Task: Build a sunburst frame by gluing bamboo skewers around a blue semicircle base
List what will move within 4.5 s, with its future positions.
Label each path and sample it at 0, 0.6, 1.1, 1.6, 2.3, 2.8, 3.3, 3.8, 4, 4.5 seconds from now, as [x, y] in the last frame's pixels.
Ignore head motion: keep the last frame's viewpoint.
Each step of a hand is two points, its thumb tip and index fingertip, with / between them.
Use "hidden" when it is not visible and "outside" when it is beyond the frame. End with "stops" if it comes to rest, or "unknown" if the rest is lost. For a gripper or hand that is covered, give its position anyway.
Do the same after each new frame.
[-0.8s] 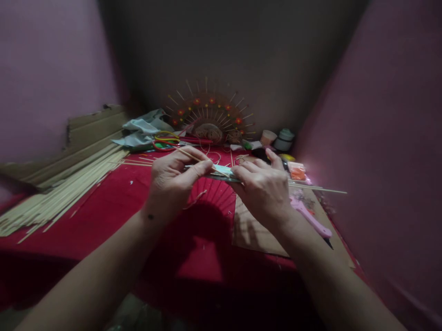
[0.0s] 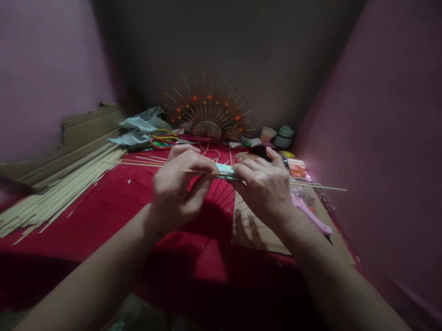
blue semicircle base with radiating skewers: [225, 172] [224, 170] [229, 171] [223, 169] [222, 171] [220, 169] [221, 169] [218, 167] [221, 167] [218, 164]
short bamboo stick: [211, 172] [182, 167] [204, 195] [174, 167] [180, 167] [169, 165] [172, 163] [157, 157] [164, 160] [169, 158]
left hand: [216, 177]/[219, 179] [197, 170]/[201, 170] [225, 187]/[231, 191] [191, 169]/[192, 170] [194, 170]/[194, 172] [184, 167]/[184, 169] [183, 165]/[184, 170] [172, 155]/[171, 158] [176, 157]/[173, 162] [183, 157]/[179, 160]
right hand: [231, 174]/[235, 175] [231, 173]/[236, 173] [231, 172]/[235, 175] [232, 174]/[235, 173] [231, 174]/[235, 173] [231, 174]/[235, 171] [232, 174]/[236, 170] [232, 173]/[234, 167] [233, 171]/[235, 165] [224, 164]/[222, 159]

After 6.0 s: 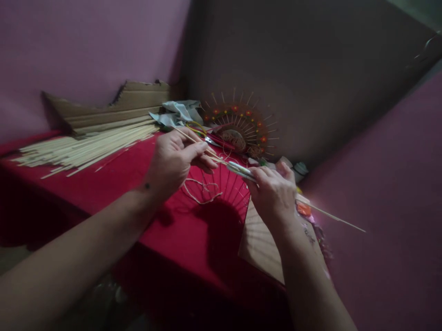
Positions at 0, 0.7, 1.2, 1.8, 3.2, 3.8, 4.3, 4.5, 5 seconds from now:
short bamboo stick: [198, 143] [217, 163] [216, 162] [233, 191] [222, 189] [202, 157] [220, 172] [229, 181] [203, 159]
left hand: [214, 147]/[208, 149] [229, 166]/[228, 168] [229, 164]/[229, 168] [232, 184]/[234, 189] [223, 183]/[229, 185] [216, 161]/[215, 165] [230, 178]/[231, 179] [231, 183]/[235, 186] [220, 165]/[218, 167]

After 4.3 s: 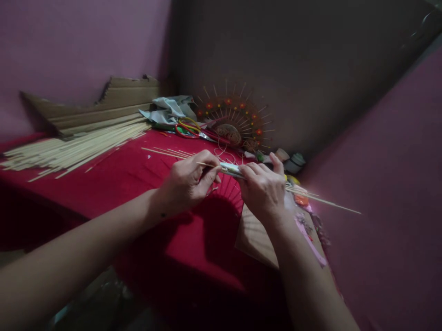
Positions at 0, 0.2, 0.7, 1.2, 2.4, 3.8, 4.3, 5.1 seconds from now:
blue semicircle base with radiating skewers: [237, 171] [236, 173] [237, 170] [237, 171] [242, 179] [243, 185] stops
short bamboo stick: [210, 166] [219, 176] [190, 154] [202, 162] [211, 184] [212, 198] [199, 190] [221, 189]
left hand: [220, 172]/[221, 173] [221, 177]/[225, 180] [208, 159]/[207, 162] [214, 164]/[214, 168] [216, 189]/[222, 189] [217, 198]/[222, 200] [209, 191]/[214, 194] [223, 192]/[221, 197]
right hand: [242, 174]/[240, 175] [240, 174]/[239, 175] [244, 174]/[241, 174] [243, 173]/[240, 172] [235, 175]/[232, 175] [231, 181]/[226, 180] [230, 180]/[227, 181] [227, 183]/[225, 184]

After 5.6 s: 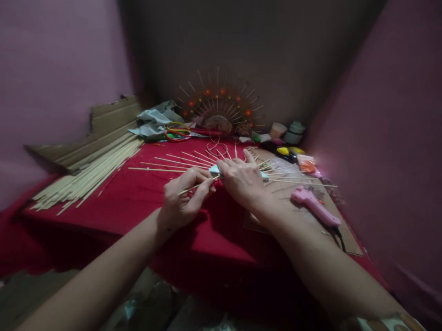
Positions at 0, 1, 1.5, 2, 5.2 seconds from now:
blue semicircle base with radiating skewers: [238, 173] [237, 171] [238, 172] [239, 170] [275, 124]
short bamboo stick: [199, 185] [194, 184] [205, 191] [180, 184] hidden
left hand: [208, 183]/[212, 185] [204, 181]/[207, 184] [211, 186]/[212, 189] [195, 179]/[196, 187] [144, 169]/[135, 168]
right hand: [223, 169]/[220, 169] [224, 169]/[221, 169] [224, 171]/[221, 172] [224, 168]/[220, 162] [277, 123]/[273, 116]

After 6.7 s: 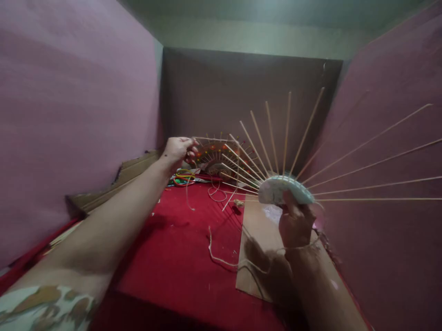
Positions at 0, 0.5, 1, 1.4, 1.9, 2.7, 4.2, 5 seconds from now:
blue semicircle base with radiating skewers: [285, 190] [289, 190] [286, 190] [299, 189] [274, 186] [254, 187] [236, 190] [217, 188]
tangled piece of twine: [236, 170] [228, 158] [250, 231] [177, 153] hidden hidden hidden hidden
left hand: [197, 141]/[198, 145] [178, 142]/[180, 145] [245, 237]/[246, 225] [185, 148]/[186, 148] [212, 197]/[211, 195] [232, 185]/[234, 184] [229, 192]/[233, 194] [219, 186]/[222, 189]
right hand: [285, 192]/[281, 189] [283, 192]/[285, 184] [282, 191]/[282, 184] [293, 187]/[294, 184] [279, 189]/[282, 187] [256, 192]/[263, 189] [239, 198]/[239, 194] [253, 223]/[242, 217]

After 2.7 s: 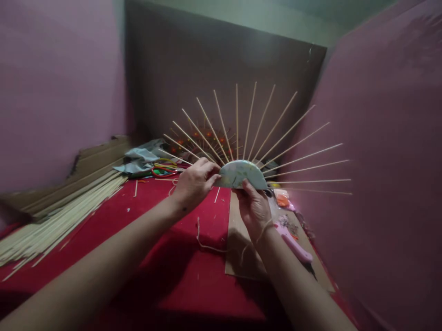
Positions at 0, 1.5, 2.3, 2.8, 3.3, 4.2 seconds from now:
blue semicircle base with radiating skewers: [241, 175] [223, 178] [203, 177] [193, 174] [190, 173] [196, 181]
pink hot glue gun: [293, 243] [293, 243] [293, 243] [284, 235] [276, 227] [253, 205]
left hand: [218, 174]/[220, 173] [215, 181]/[219, 183] [204, 176]/[207, 178] [199, 177]/[197, 179] [196, 178]/[192, 177] [200, 189]/[197, 182]
right hand: [244, 180]/[250, 177] [227, 186]/[227, 182] [241, 211]/[230, 206] [293, 244]/[289, 230] unknown

